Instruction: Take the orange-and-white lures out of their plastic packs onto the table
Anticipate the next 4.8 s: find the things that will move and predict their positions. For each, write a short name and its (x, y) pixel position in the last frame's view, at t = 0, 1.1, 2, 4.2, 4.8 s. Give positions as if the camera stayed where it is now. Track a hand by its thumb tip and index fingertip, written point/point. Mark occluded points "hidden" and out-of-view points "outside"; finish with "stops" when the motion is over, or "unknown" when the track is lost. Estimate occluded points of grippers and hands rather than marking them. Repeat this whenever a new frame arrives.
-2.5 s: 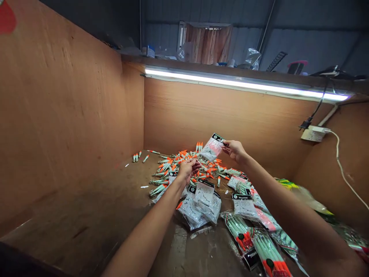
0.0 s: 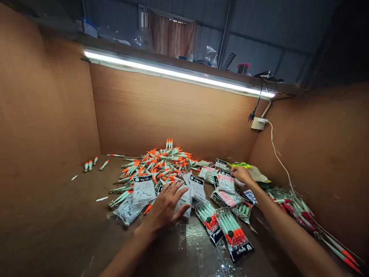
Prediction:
clear lure pack with black header: (226, 182) (185, 157) (182, 155) (189, 159) (189, 154)
left hand: (187, 205)/(189, 188) (183, 153)/(183, 154) (185, 156)/(182, 153) (196, 166)/(190, 156) (189, 154)/(189, 152)
right hand: (231, 170)/(231, 171) (198, 161)/(197, 164) (183, 150)/(183, 146) (190, 154)/(193, 156) (200, 156)/(199, 161)

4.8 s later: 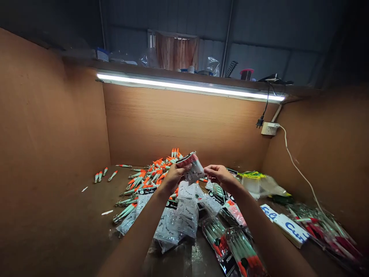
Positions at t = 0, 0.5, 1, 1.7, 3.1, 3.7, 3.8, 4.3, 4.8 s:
clear lure pack with black header: (192, 167) (193, 165) (192, 165) (190, 166) (194, 138) (186, 199) (186, 199) (186, 199) hidden
clear lure pack with black header: hidden hidden hidden hidden (237, 212) (237, 212) (237, 212) (239, 210) (207, 173)
right hand: (205, 168)/(205, 173) (202, 170)/(204, 172) (199, 176)/(200, 164) (193, 155)/(195, 159) (200, 131)/(201, 135) (211, 175)/(212, 177) (228, 184)/(229, 186) (236, 193)/(238, 193) (216, 177)/(211, 174)

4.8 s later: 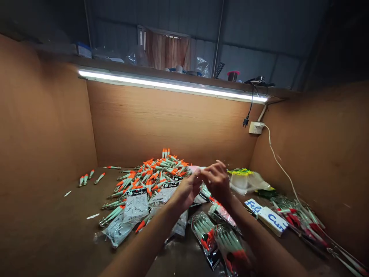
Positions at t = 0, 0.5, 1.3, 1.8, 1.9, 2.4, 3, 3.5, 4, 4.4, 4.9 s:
clear lure pack with black header: (195, 172) (191, 170) (188, 166) (188, 171) (188, 171) (188, 172) (191, 170) (189, 141) (170, 149) (163, 166) (153, 188)
clear lure pack with black header: hidden hidden hidden hidden hidden hidden (206, 193) (206, 193) (206, 193) (206, 193) (214, 197)
left hand: (200, 169)/(202, 174) (195, 167)/(193, 166) (190, 163)/(191, 161) (190, 165)/(191, 164) (189, 166)/(190, 167) (189, 168)/(191, 170) (195, 175)/(190, 167) (168, 154)/(159, 147) (165, 151)/(155, 144) (170, 151)/(162, 140) (199, 193)/(204, 174)
right hand: (203, 175)/(199, 173) (205, 172)/(205, 170) (204, 173)/(205, 172) (205, 175)/(207, 177) (205, 175)/(206, 177) (200, 180)/(201, 182) (196, 158)/(198, 157) (192, 136)/(193, 137) (180, 142)/(180, 141) (215, 186)/(216, 186) (214, 176)/(216, 177)

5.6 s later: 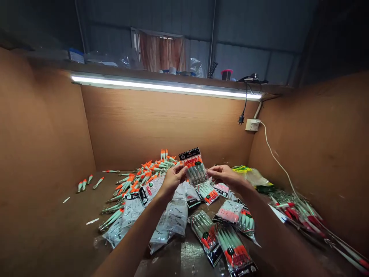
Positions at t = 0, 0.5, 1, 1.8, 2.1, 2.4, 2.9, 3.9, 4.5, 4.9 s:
clear lure pack with black header: (194, 165) (186, 171) (188, 171) (192, 170) (189, 146) (192, 140) (187, 146) hidden (171, 170) (171, 170)
clear lure pack with black header: (206, 192) (206, 192) (206, 192) (206, 192) (206, 192) (206, 192) (206, 192) (206, 192) (194, 170) (185, 168)
right hand: (209, 170)/(207, 174) (200, 177)/(199, 180) (199, 174)/(199, 165) (196, 160)/(197, 162) (198, 137)/(199, 139) (199, 135)/(200, 136) (192, 137)/(194, 139) (216, 197)/(221, 196) (208, 159)/(205, 166) (199, 173)/(199, 173)

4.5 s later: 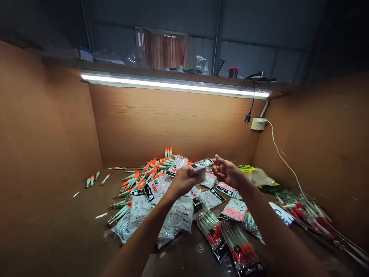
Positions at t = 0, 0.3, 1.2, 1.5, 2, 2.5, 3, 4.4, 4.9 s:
clear lure pack with black header: (200, 168) (190, 166) (185, 167) (195, 169) (199, 141) (187, 162) (187, 166) hidden hidden
clear lure pack with black header: (226, 188) (226, 188) (226, 188) (226, 188) (226, 188) (226, 188) (224, 187) (186, 168) (185, 168)
left hand: (201, 176)/(202, 174) (197, 165)/(195, 165) (187, 162)/(189, 164) (201, 170)/(201, 170) (183, 158)/(175, 153) (194, 172)/(194, 161) (184, 171)/(183, 172) (186, 163)/(186, 164) (180, 160)/(181, 162)
right hand: (215, 158)/(212, 165) (205, 171)/(205, 172) (205, 176)/(202, 173) (199, 166)/(198, 151) (200, 134)/(202, 137) (190, 162)/(191, 161) (216, 176)/(219, 176) (199, 171)/(199, 166) (204, 170)/(201, 166)

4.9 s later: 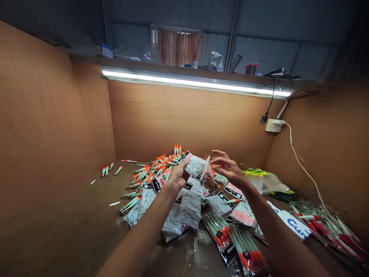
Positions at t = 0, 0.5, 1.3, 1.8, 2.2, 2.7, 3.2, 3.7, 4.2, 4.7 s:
clear lure pack with black header: (195, 165) (206, 152) (195, 144) (196, 188) (196, 188) hidden hidden hidden hidden hidden
clear lure pack with black header: (234, 190) (234, 190) (234, 190) (234, 190) (232, 192) (206, 170) (196, 162) (193, 166) (198, 162) (204, 138)
left hand: (190, 157)/(190, 160) (204, 167)/(195, 157) (190, 153)/(181, 144) (202, 164)/(201, 158) (204, 166)/(205, 162) (210, 172)/(206, 170) (200, 162)/(196, 164) (196, 162)/(193, 163) (200, 162)/(194, 168) (190, 154)/(178, 145)
right hand: (214, 169)/(211, 165) (212, 144)/(214, 146) (200, 134)/(202, 137) unknown

